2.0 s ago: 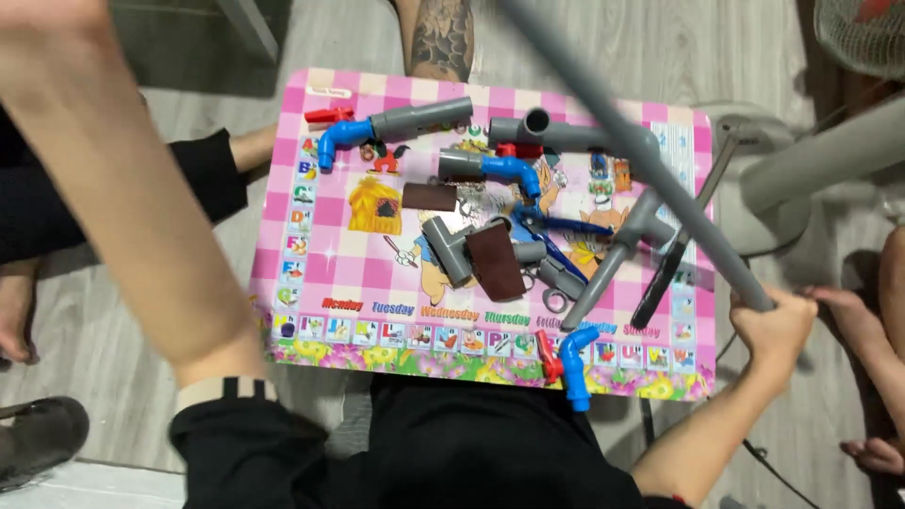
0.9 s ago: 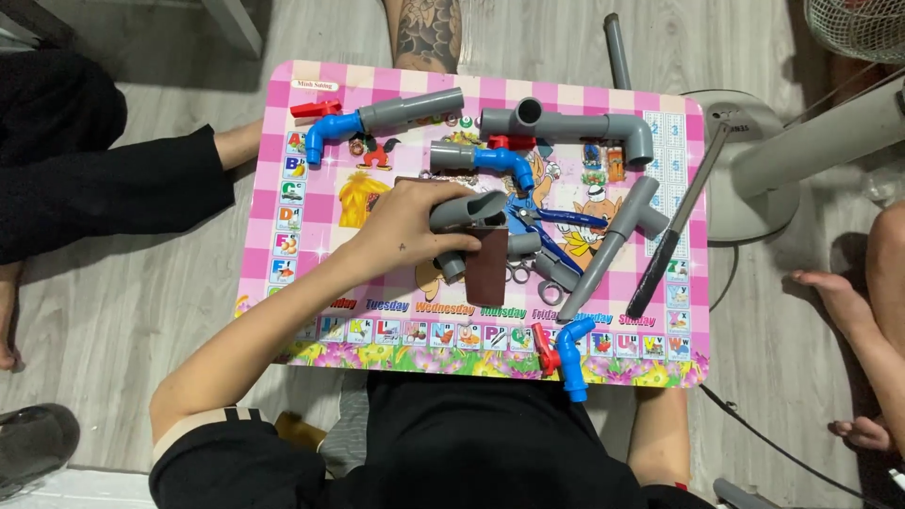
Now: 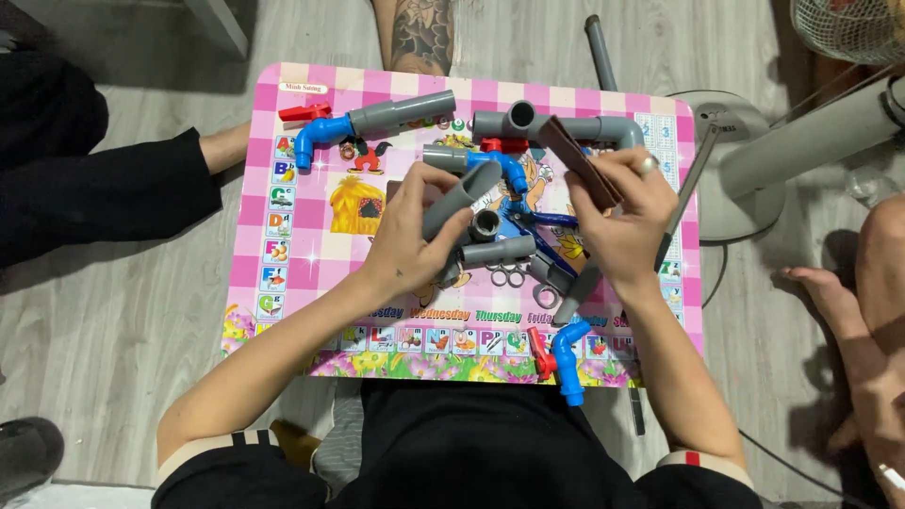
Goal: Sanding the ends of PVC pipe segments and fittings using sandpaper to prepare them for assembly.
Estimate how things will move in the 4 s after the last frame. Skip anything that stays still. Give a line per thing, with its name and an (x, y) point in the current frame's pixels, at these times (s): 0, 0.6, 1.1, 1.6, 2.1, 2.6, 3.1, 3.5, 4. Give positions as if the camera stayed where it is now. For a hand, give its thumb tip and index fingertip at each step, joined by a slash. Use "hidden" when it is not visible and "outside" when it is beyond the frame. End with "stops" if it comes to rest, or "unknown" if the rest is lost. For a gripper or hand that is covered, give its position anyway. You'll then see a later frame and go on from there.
short gray notched PVC pipe: (455, 202) (473, 222) (482, 226) (476, 221) (485, 235) (478, 217) (490, 244) (497, 243) (466, 210)
large folded brown sandpaper: (580, 163) (511, 211) (523, 198) (509, 203) (521, 208) (531, 213) (533, 217) (536, 220) (574, 182)
left hand: (469, 212)/(454, 183) (485, 235)/(480, 198) (493, 244)/(487, 206) (489, 238)/(481, 200) (492, 246)/(488, 211) (487, 226)/(475, 193) (500, 255)/(495, 225) (501, 248)/(502, 219) (478, 218)/(470, 183)
right hand: (573, 166)/(574, 157) (520, 224)/(497, 192) (528, 215)/(512, 177) (513, 241)/(504, 199) (534, 242)/(512, 187) (524, 247)/(515, 195) (541, 236)/(518, 188) (547, 245)/(521, 190) (580, 219)/(566, 149)

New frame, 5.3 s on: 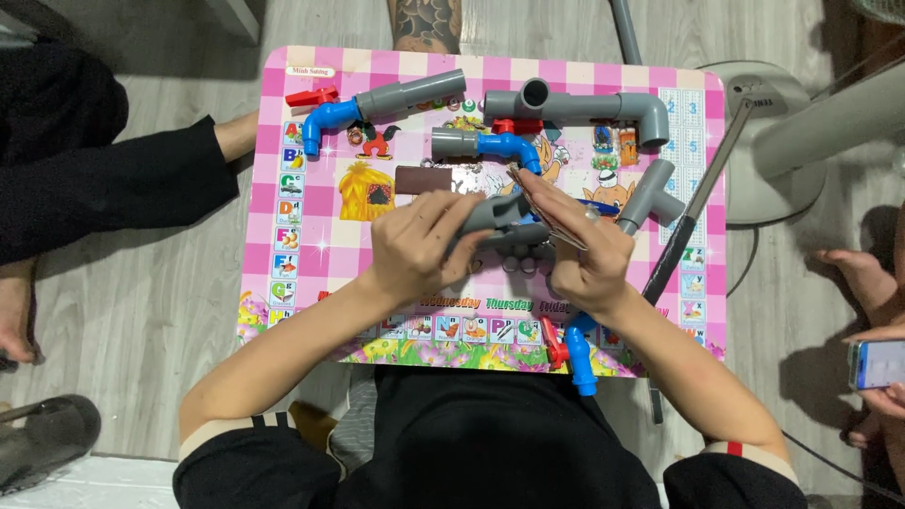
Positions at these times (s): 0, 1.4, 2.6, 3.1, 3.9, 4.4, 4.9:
short gray notched PVC pipe: (481, 219) (486, 206) (492, 213) (487, 214) (480, 212) (485, 208) (503, 214)
large folded brown sandpaper: (547, 209) (553, 188) (549, 222) (547, 219) (529, 209) (535, 197) (527, 194)
left hand: (488, 231)/(481, 192) (487, 218)/(480, 178) (498, 219)/(493, 182) (494, 220)/(490, 187) (486, 220)/(494, 173) (480, 219)/(487, 173) (495, 234)/(503, 188)
right hand: (561, 216)/(528, 190) (568, 201)/(550, 165) (543, 227)/(535, 180) (534, 232)/(535, 178) (527, 238)/(536, 191) (550, 215)/(547, 182) (546, 211)/(541, 170)

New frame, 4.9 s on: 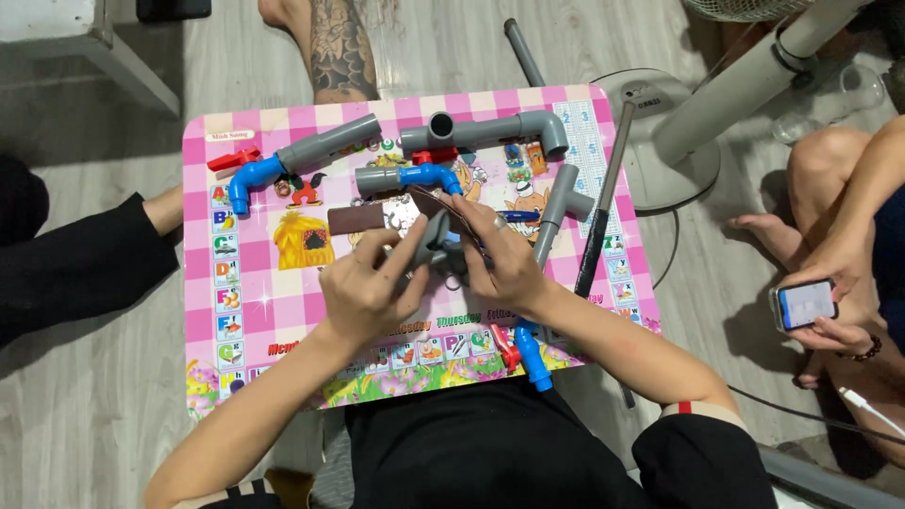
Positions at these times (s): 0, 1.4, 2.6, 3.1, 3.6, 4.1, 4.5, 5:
short gray notched PVC pipe: (427, 240) (414, 249) (406, 235) (399, 245) (408, 244) (405, 242) (408, 246) (420, 258)
large folded brown sandpaper: (445, 219) (444, 221) (782, 83) (749, 86) (717, 89) (541, 138) (472, 196) (485, 219)
left hand: (424, 260)/(423, 216) (415, 266)/(409, 229) (419, 246)/(406, 198) (408, 251)/(402, 211) (414, 254)/(404, 211) (412, 251)/(398, 212) (411, 251)/(412, 204) (434, 267)/(433, 225)
right hand: (467, 232)/(452, 196) (480, 247)/(461, 201) (868, 100)/(853, 85) unknown

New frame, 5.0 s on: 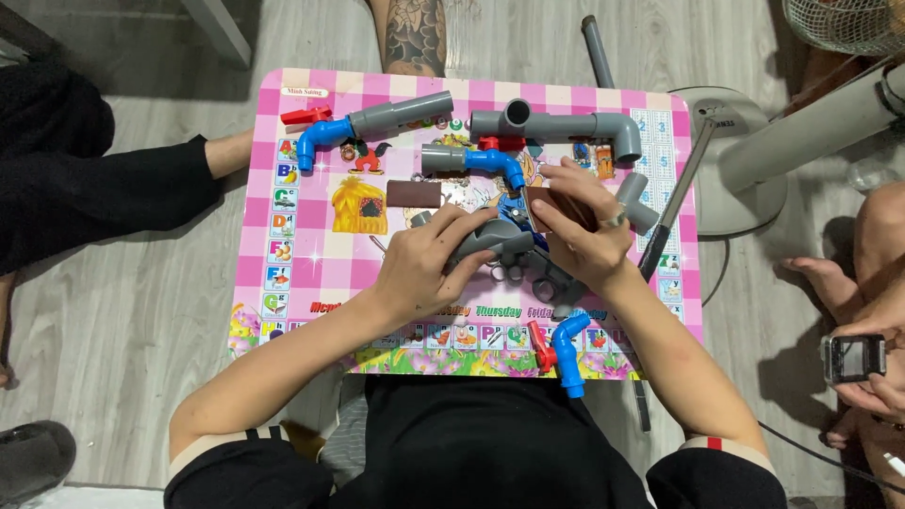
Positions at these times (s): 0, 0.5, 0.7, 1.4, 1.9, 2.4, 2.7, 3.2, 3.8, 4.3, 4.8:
short gray notched PVC pipe: (478, 240) (467, 234) (464, 235) (467, 237) (470, 236) (471, 237) (471, 237) (470, 234) (476, 187) (475, 207) (471, 210)
large folded brown sandpaper: (553, 211) (528, 220) (499, 230) (520, 190) (519, 211) (516, 215) (516, 215) (517, 209) (615, 105) (533, 222) (532, 224)
left hand: (491, 251)/(497, 209) (477, 241)/(478, 200) (474, 244)/(478, 202) (479, 247)/(487, 201) (479, 248)/(487, 199) (481, 249)/(486, 203) (479, 250)/(484, 204) (479, 246)/(482, 201) (484, 199)/(493, 149) (480, 213)/(499, 182) (473, 221)/(495, 185)
right hand: (538, 205)/(526, 202) (508, 245)/(502, 209) (494, 252)/(491, 226) (520, 214)/(521, 197) (518, 239)/(517, 210) (511, 240)/(510, 214) (513, 239)/(509, 214) (516, 233)/(512, 207) (592, 123)/(589, 94) (532, 239)/(529, 217) (530, 243)/(530, 221)

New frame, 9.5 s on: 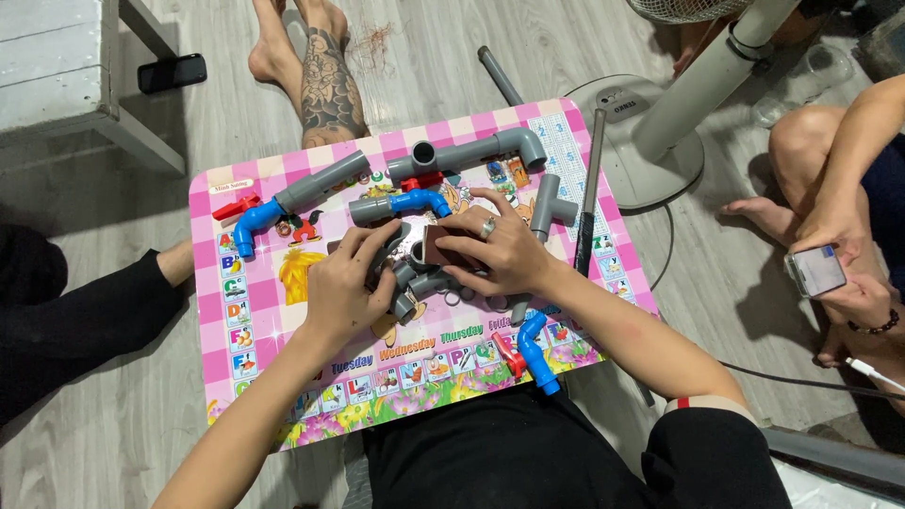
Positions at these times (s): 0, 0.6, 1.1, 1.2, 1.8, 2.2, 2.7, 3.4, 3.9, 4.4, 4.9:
short gray notched PVC pipe: (385, 250) (344, 255) outside (22, 325) (225, 318) (355, 349) (362, 336) (362, 287) (374, 295) stops
large folded brown sandpaper: (441, 246) (437, 255) (440, 259) (439, 259) (438, 256) (446, 252) (448, 253) (438, 268) stops
left hand: (392, 263)/(400, 222) (364, 255)/(360, 231) outside/(24, 322) outside/(44, 316) (258, 389)/(252, 328) (371, 437)/(338, 354) (367, 421)/(349, 336) (383, 317)/(377, 267) (397, 321)/(390, 274) (394, 319)/(385, 275) (379, 296)/(386, 270)
right hand: (443, 265)/(437, 245) (441, 276)/(430, 253) (442, 276)/(434, 255) (442, 276)/(431, 254) (433, 273)/(425, 252) (442, 267)/(432, 248) (445, 269)/(437, 247) (443, 282)/(436, 262) stops

